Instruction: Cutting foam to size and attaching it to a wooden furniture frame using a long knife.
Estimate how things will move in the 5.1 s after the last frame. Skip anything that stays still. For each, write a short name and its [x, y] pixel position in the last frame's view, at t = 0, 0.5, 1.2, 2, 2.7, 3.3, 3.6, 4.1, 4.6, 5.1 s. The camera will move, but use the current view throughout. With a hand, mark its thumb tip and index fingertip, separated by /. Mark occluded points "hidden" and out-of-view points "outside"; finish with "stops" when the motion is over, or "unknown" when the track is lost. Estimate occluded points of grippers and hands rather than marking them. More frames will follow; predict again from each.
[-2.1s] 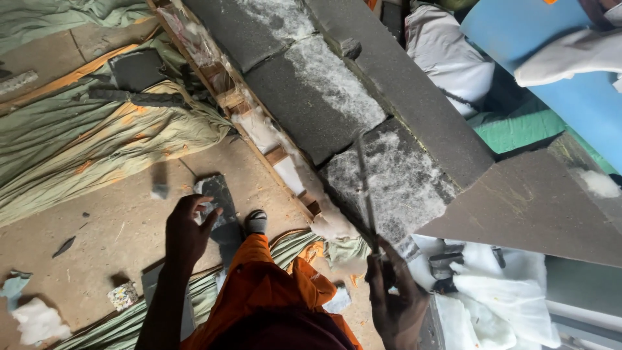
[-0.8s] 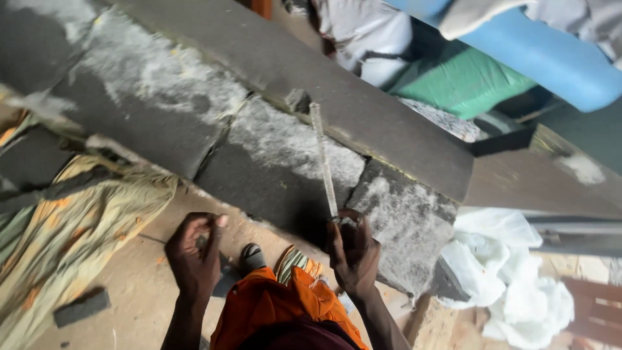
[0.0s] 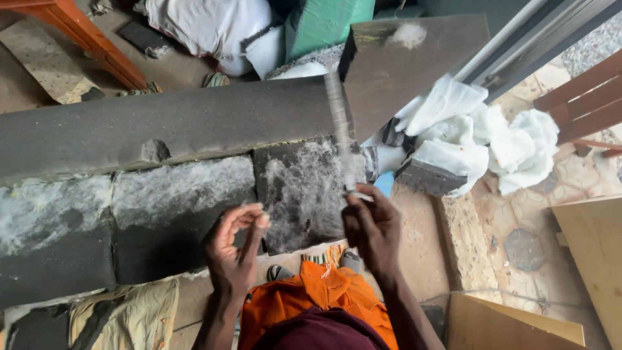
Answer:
long thin knife blade: [341, 136] [419, 140] [426, 141] [415, 178] [402, 222] [453, 237] [434, 235] [405, 233] [426, 240] [404, 244]
tuft of white fibre: hidden hidden [396, 240] [382, 252] [353, 309] [326, 227] [332, 270] [332, 270] [332, 270] [269, 215]
left hand: [266, 222]/[260, 207] [312, 187]/[311, 191] [315, 171]/[315, 188] [308, 174]/[305, 196] [364, 267]/[372, 237] [288, 181]/[291, 179] [291, 256]/[265, 179] [345, 237]/[344, 235] [327, 198]/[321, 193] [322, 188]/[306, 181]
right hand: [355, 201]/[351, 188] [416, 197]/[408, 196] [416, 184]/[418, 206] [377, 250]/[373, 239] [363, 298]/[360, 294] [419, 291]/[405, 273] [403, 289]/[394, 273] [398, 290]/[386, 295] [419, 299]/[403, 300] [404, 302]/[389, 302]

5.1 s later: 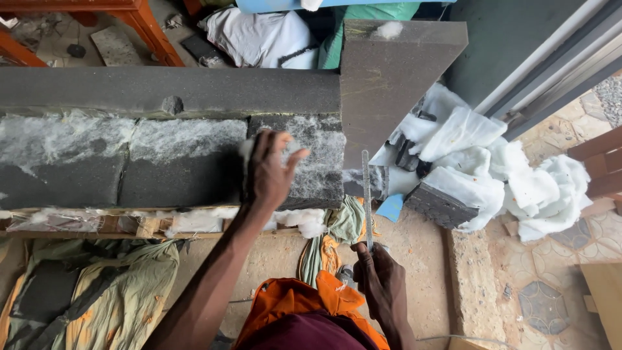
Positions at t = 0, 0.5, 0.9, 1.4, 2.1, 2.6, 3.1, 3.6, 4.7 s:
long thin knife blade: [367, 199] [382, 197] [371, 196] [372, 204] [329, 129] [330, 104] [330, 107] [331, 99] [326, 95]
tuft of white fibre: [248, 152] [223, 153] stops
left hand: [304, 148]/[291, 142] [318, 141]/[328, 141] [312, 177]/[326, 170] [294, 168]/[302, 167] [271, 159]/[264, 159] stops
right hand: [359, 247]/[350, 254] [367, 244]/[358, 251] [361, 244]/[352, 250] [371, 249]/[354, 255] [331, 184]/[338, 150] [329, 145]/[332, 117] [314, 145]/[325, 118] [326, 133]/[328, 110] [326, 129]/[326, 105]

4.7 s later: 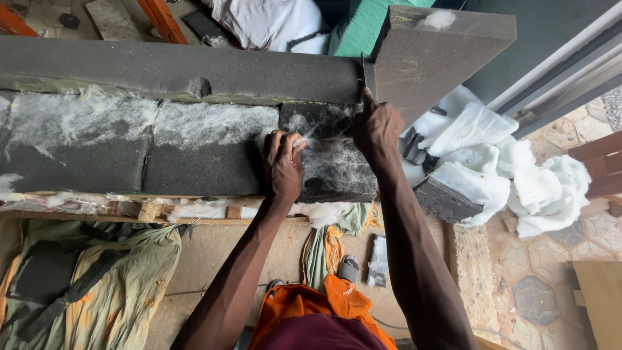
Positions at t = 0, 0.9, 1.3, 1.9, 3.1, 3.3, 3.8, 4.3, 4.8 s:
long thin knife blade: [364, 78] [359, 85] [357, 100] [353, 122] [345, 148] [346, 147] [345, 151] [344, 168] [344, 196]
left hand: [304, 143]/[298, 145] [305, 138]/[300, 141] [304, 139]/[299, 141] [307, 139]/[300, 140] [319, 136]/[296, 125] [324, 141]/[299, 126] [323, 142]/[298, 130] stops
right hand: [362, 114]/[362, 89] [347, 125]/[355, 101] [347, 130]/[349, 108] [352, 158]/[352, 141] [343, 179]/[357, 177] [345, 169]/[350, 176] [338, 172]/[347, 181] [342, 195]/[348, 200] [339, 230]/[346, 231]

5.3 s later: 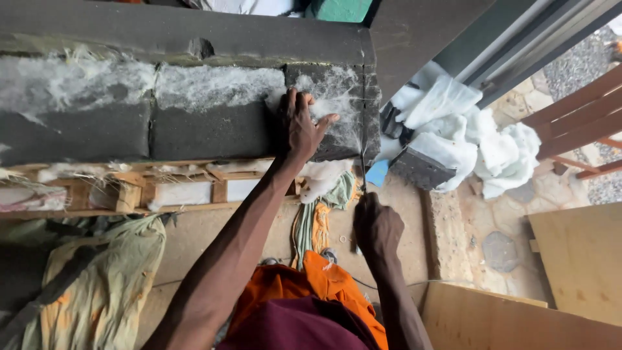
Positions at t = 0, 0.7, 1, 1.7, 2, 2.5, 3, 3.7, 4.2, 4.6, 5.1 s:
long thin knife blade: [363, 170] [359, 163] [356, 167] [390, 186] [408, 153] [402, 135] hidden hidden hidden [348, 129] [334, 68]
long dark foam strip: [371, 112] [371, 112] [371, 112] [371, 112] [371, 112] [371, 112] [381, 111] [415, 95] [419, 84] [420, 93] [416, 96]
left hand: [343, 114]/[315, 103] [337, 112]/[310, 103] [339, 112]/[309, 106] [335, 119]/[310, 109] [337, 115]/[309, 115] [324, 82]/[352, 66] [388, 73]/[389, 84] [413, 110]/[423, 88] [425, 92]/[434, 76] [429, 103]/[436, 96] [437, 115]/[428, 110]
right hand: [364, 193]/[366, 208] [359, 193]/[363, 196] [355, 196]/[359, 197] [389, 228]/[391, 237] [403, 209]/[407, 213] [408, 187]/[410, 194] [400, 198]/[394, 198] [373, 192]/[369, 188] [357, 188]/[362, 171] [363, 183]/[364, 175] [348, 120]/[348, 114]

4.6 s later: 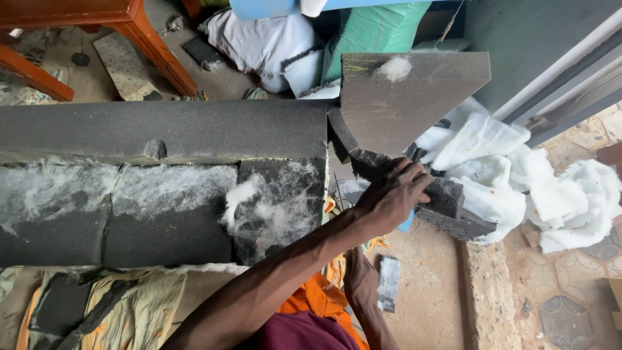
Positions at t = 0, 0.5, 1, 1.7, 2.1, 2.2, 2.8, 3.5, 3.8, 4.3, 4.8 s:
long thin knife blade: [339, 196] [325, 136] [322, 138] hidden hidden hidden hidden [332, 168] [334, 168] [347, 165] [345, 145]
long dark foam strip: [406, 179] [404, 181] [401, 180] [404, 165] [396, 154] [396, 140] outside hidden hidden hidden hidden
short flat grey foam offcut: hidden hidden hidden hidden hidden hidden [305, 126] [342, 114] [329, 93] [316, 88] [317, 94]
left hand: [417, 189]/[425, 183] [426, 205]/[417, 196] [420, 200]/[413, 193] [422, 181]/[417, 174] [404, 165]/[402, 155] [400, 151]/[399, 140] outside [333, 128]/[335, 91] [324, 107]/[321, 96] [306, 88]/[303, 87] [305, 95]/[305, 93]
right hand: [349, 257]/[351, 247] [336, 190]/[338, 183] [355, 176]/[355, 172] [328, 152]/[330, 153] [304, 138]/[307, 143] [307, 150]/[310, 155] [328, 185]/[331, 200] [326, 187]/[333, 191] [331, 185]/[336, 191] [354, 216]/[356, 223] [347, 187]/[350, 190]

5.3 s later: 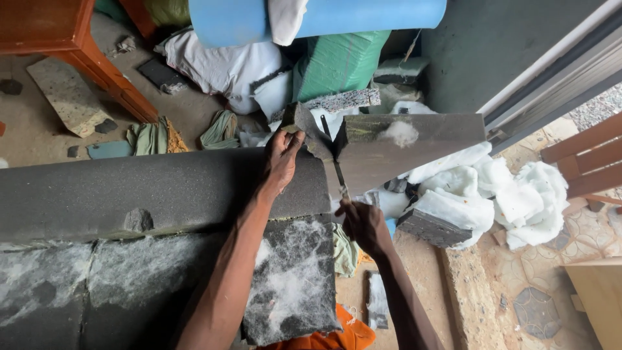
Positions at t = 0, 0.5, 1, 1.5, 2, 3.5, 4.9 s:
long thin knife blade: [334, 160] [333, 195] [332, 192] [337, 199] hidden hidden hidden
short flat grey foam offcut: [309, 130] [309, 130] [311, 127] [314, 123] [250, 97] [246, 219] [246, 219]
left hand: [302, 135]/[302, 131] [303, 136]/[300, 128] [308, 132]/[305, 129] [309, 120]/[307, 124] [244, 111]/[236, 121] [341, 268]/[344, 251] [330, 269]/[332, 258]
right hand: [341, 202]/[336, 222] [342, 224]/[331, 244] [345, 230]/[340, 249] [350, 230]/[342, 248] [385, 283]/[374, 302] [372, 301]/[370, 289] outside

